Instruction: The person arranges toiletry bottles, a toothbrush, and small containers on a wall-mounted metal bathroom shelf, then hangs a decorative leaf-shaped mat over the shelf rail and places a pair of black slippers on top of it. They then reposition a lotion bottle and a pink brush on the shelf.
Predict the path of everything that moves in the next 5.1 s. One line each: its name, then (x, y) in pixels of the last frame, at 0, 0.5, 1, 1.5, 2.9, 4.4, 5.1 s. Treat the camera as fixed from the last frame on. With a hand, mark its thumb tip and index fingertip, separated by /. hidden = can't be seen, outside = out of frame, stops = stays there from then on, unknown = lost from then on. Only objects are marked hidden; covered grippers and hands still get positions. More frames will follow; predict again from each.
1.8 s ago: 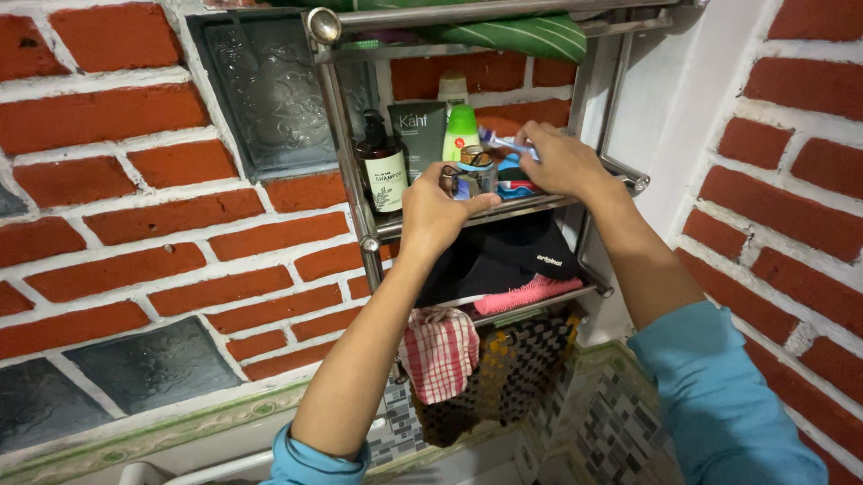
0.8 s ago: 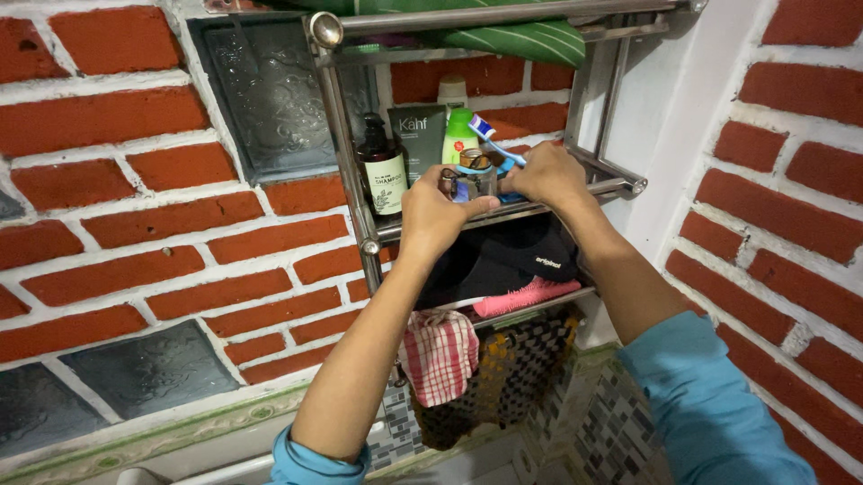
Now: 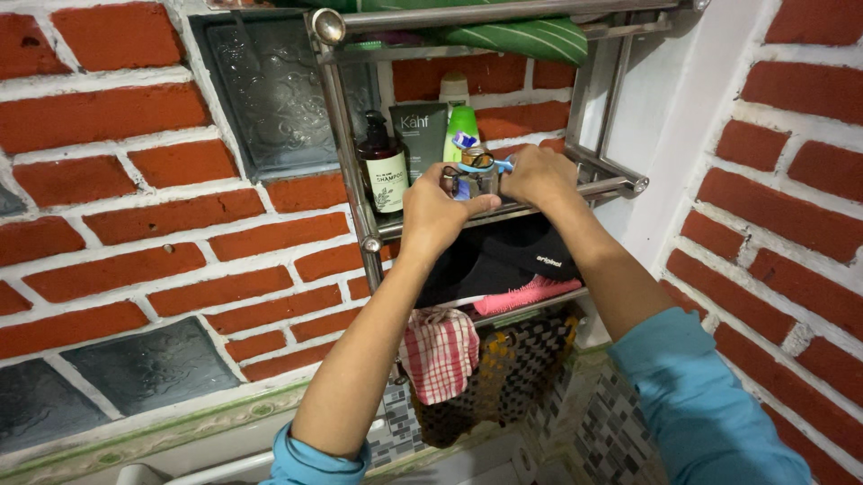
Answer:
blue toothbrush: (502, 163) (504, 164) (517, 159) (544, 152) (548, 176) stops
small glass bottle with gold cap and hair ties: (473, 179) (474, 179) (473, 180) (472, 182) (477, 179) (482, 168) (398, 172)
left hand: (498, 202)/(461, 176) (498, 203)/(459, 176) (497, 204)/(460, 177) (495, 207)/(457, 180) (501, 206)/(463, 176) (422, 184)/(413, 159) (408, 207)/(389, 157)
right hand: (505, 177)/(516, 171) (505, 183)/(518, 175) (510, 196)/(527, 186) (557, 164)/(562, 160) (480, 185)/(478, 153) (485, 178)/(488, 142) (403, 191)/(400, 147)

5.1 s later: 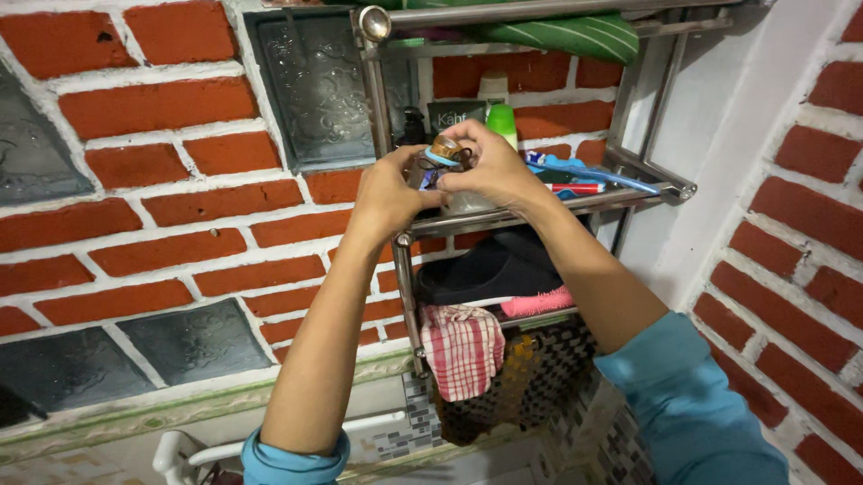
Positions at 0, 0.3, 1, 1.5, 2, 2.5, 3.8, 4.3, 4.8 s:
small glass bottle with gold cap and hair ties: (438, 166) (425, 168) (419, 171) (416, 179) (416, 176) (414, 188) (421, 197) stops
light green lotion bottle: (502, 128) (502, 128) (502, 128) (502, 128) (502, 128) (502, 128) (502, 128) (502, 128) (499, 147)
left hand: (446, 201)/(430, 150) (437, 192)/(410, 154) (439, 194)/(395, 161) (435, 199)/(393, 168) (431, 205)/(392, 172) (427, 215)/(401, 177) (420, 199)/(398, 162) (423, 203)/(412, 179) (419, 183)/(391, 150)
right hand: (442, 185)/(441, 141) (455, 168)/(441, 137) (440, 207)/(443, 188) (444, 209)/(449, 188) (412, 194)/(422, 170) (412, 200)/(426, 172) (483, 175)/(490, 162) (489, 191)/(495, 182) (508, 148)/(512, 139)

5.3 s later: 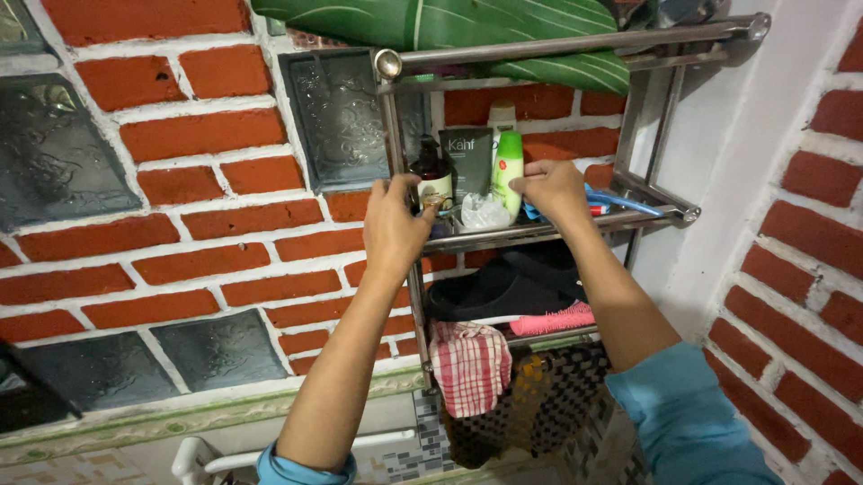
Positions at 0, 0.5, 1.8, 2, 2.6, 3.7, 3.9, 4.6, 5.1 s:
green leaf-shaped mat: (448, 24) (448, 24) outside outside outside outside outside outside outside
left hand: (431, 210)/(413, 183) (428, 192)/(417, 180) (370, 18)/(371, 38) (369, 4)/(369, 35) (370, 6)/(367, 13) outside outside outside outside
right hand: (515, 183)/(521, 175) (527, 171)/(531, 163) (561, 19)/outside (564, 17)/outside (574, 13)/(615, 2) outside outside outside outside

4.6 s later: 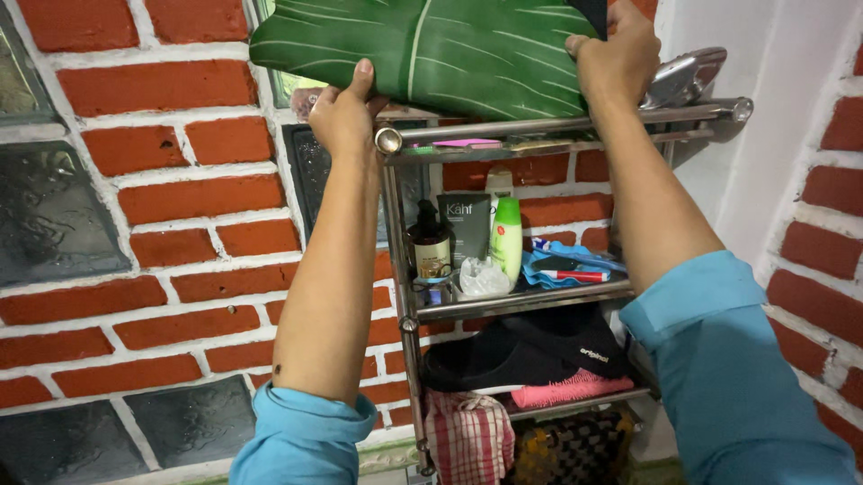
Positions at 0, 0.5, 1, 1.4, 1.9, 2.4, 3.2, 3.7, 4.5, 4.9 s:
green leaf-shaped mat: (425, 40) (417, 17) (404, 4) (423, 46) (452, 124) (496, 199) (509, 269) (508, 284) outside outside
left hand: (365, 64)/(366, 73) (362, 69)/(361, 72) (340, 39)/(342, 50) (352, 115)/(348, 115) (378, 210)/(370, 206) (414, 307)/(404, 287) (433, 377)/(425, 355) (434, 399)/(421, 373) outside outside
right hand: (572, 43)/(595, 30) (577, 4)/outside outside (613, 54)/(645, 50) (643, 140)/(673, 136) (710, 229)/(745, 235) (704, 321)/(731, 323) (704, 334)/(727, 336) outside unknown

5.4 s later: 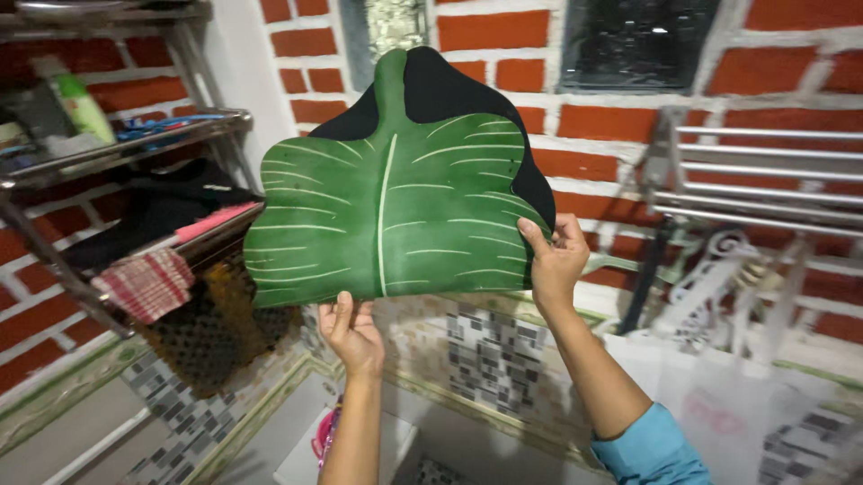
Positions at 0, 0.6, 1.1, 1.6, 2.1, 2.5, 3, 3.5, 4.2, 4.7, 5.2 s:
green leaf-shaped mat: (390, 202) (519, 236) (581, 250) (593, 265) (625, 286) (655, 319) (693, 363) (784, 388) outside outside (844, 409)
left hand: (343, 296)/(332, 280) (459, 322)/(448, 308) (513, 330)/(498, 311) (531, 352)/(486, 315) (545, 372)/(492, 324) (549, 391)/(518, 341) (574, 416)/(549, 370) (649, 407)/(616, 371) (719, 402)/(672, 363) (736, 402)/(686, 361) (717, 388)/(673, 347)
right hand: (524, 221)/(537, 223) (677, 267)/(689, 271) (761, 295)/(777, 299) (772, 311)/(789, 317) (811, 343)/(828, 353) (860, 394)/outside outside outside outside outside outside

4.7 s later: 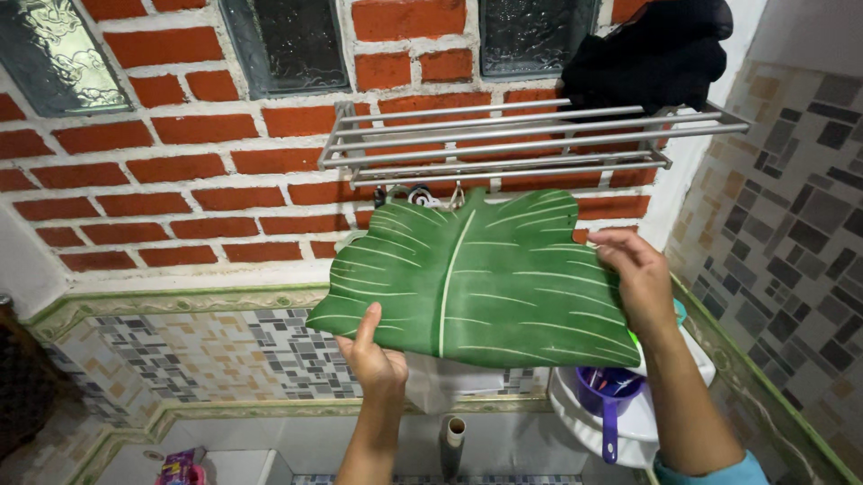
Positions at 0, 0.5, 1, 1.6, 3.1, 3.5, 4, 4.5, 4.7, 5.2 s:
green leaf-shaped mat: (456, 276) (436, 290) (442, 294) (457, 265) (457, 249) (458, 236) (461, 230) (459, 225) (458, 230) (456, 237)
left hand: (374, 307)/(347, 290) (356, 301)/(334, 283) (363, 299)/(347, 281) (374, 298)/(346, 281) (353, 279)/(321, 269) (355, 266)/(312, 253) (328, 236)/(302, 234) (320, 205)/(298, 209) (322, 205)/(302, 210) (314, 201)/(299, 208)
right hand: (602, 249)/(594, 236) (529, 265)/(525, 229) (502, 273)/(511, 250) (540, 247)/(542, 212) (560, 179)/(549, 150) (557, 137)/(546, 121) (561, 125)/(557, 112) (570, 112)/(568, 95) (561, 118)/(559, 101) (614, 130)/(606, 90)

